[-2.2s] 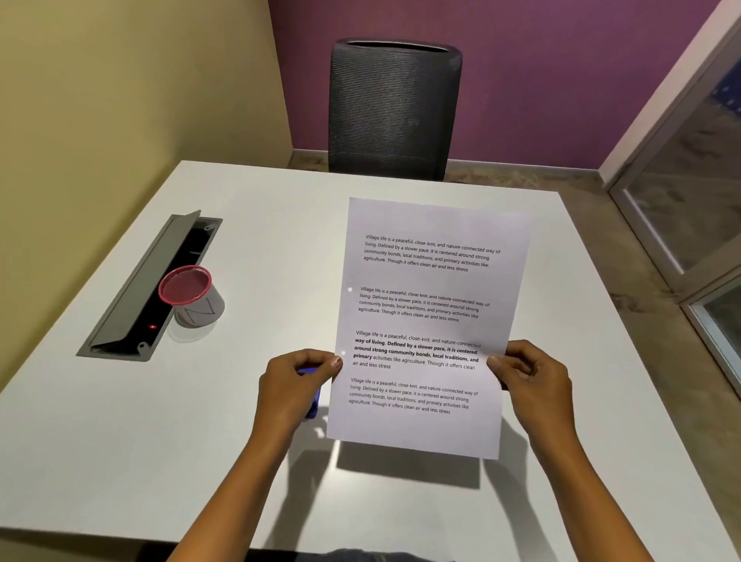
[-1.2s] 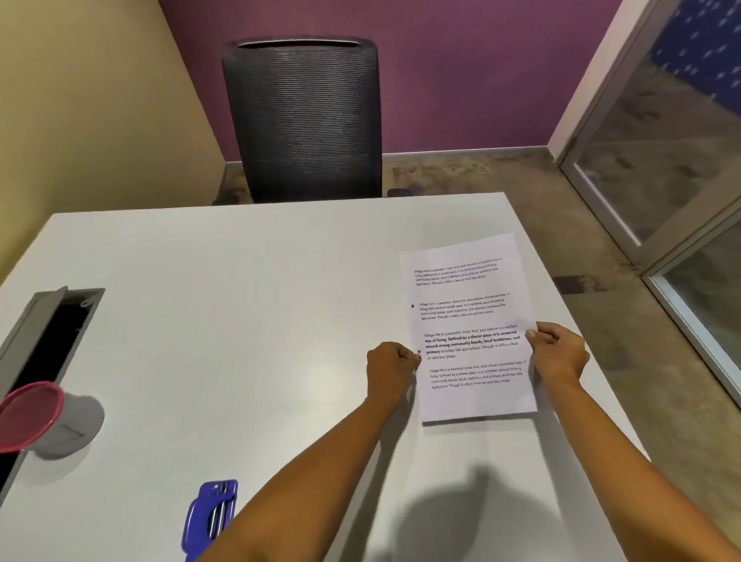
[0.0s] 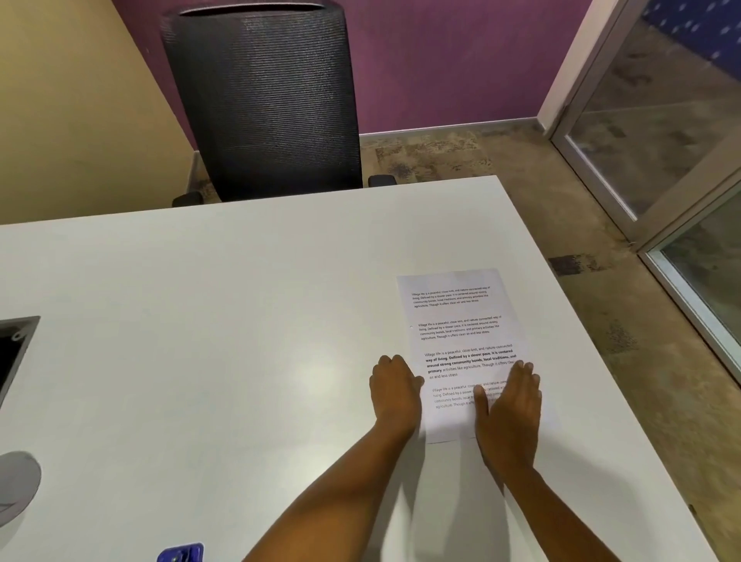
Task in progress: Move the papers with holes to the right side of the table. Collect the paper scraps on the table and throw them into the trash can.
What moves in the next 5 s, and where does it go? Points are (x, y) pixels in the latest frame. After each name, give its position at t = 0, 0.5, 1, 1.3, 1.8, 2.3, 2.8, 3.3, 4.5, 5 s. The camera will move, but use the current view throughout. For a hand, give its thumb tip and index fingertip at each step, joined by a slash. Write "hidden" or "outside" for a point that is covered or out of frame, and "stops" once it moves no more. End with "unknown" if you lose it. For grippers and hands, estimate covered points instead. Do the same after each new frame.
blue hole punch: (181, 554) (181, 554) (181, 554) (181, 554) outside outside outside outside stops
left hand: (416, 376)/(406, 378) (395, 425)/(392, 425) outside outside outside outside outside outside outside outside
right hand: (477, 391)/(515, 373) (478, 415)/(509, 386) outside/(435, 509) outside/(361, 559) outside/(346, 550) outside/(342, 552) outside/(340, 555) outside/(341, 553) (215, 560)/outside (219, 550)/(203, 559)

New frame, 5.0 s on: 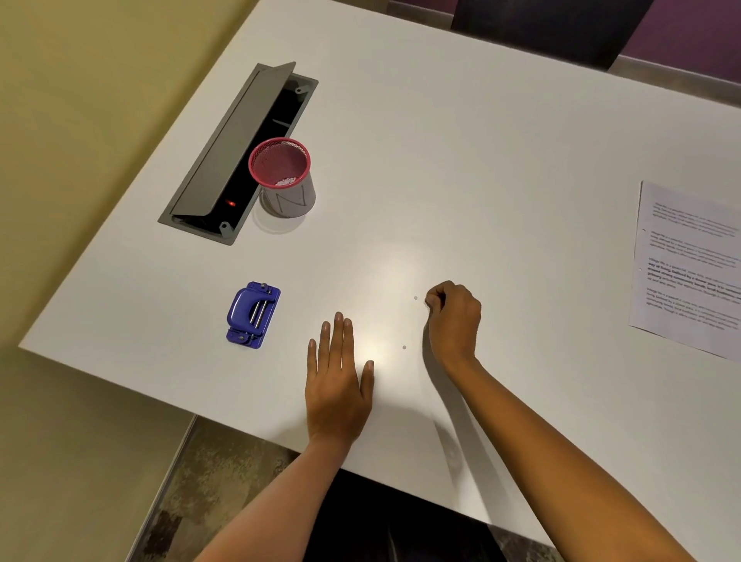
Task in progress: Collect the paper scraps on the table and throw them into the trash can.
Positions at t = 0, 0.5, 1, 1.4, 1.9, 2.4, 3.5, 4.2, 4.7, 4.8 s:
tiny round paper scrap: (428, 304) (422, 310) (420, 323) (433, 318) hidden hidden hidden hidden hidden hidden
right hand: (443, 304)/(431, 304) (439, 307)/(432, 315) (437, 327)/(438, 330) (440, 317)/(436, 319) (408, 353)/(402, 352) (407, 349)/(403, 349) (423, 347)/(411, 351) (416, 352)/(416, 357) (433, 347)/(423, 346) (423, 348)/(416, 352)

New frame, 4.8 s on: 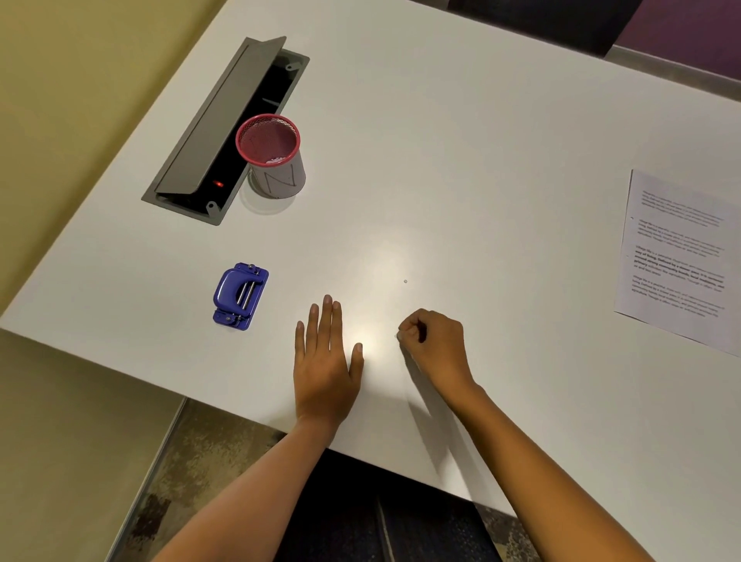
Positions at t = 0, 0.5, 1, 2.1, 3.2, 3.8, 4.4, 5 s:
tiny round paper scrap: (397, 336) (407, 332) (417, 328) hidden hidden hidden hidden hidden
right hand: (412, 331)/(405, 335) (401, 335)/(398, 328) (429, 330)/(431, 328) (419, 292)/(418, 295) (323, 156)/(311, 159) (282, 118)/(268, 118) (344, 190)/(345, 191) (497, 364)/(496, 363)

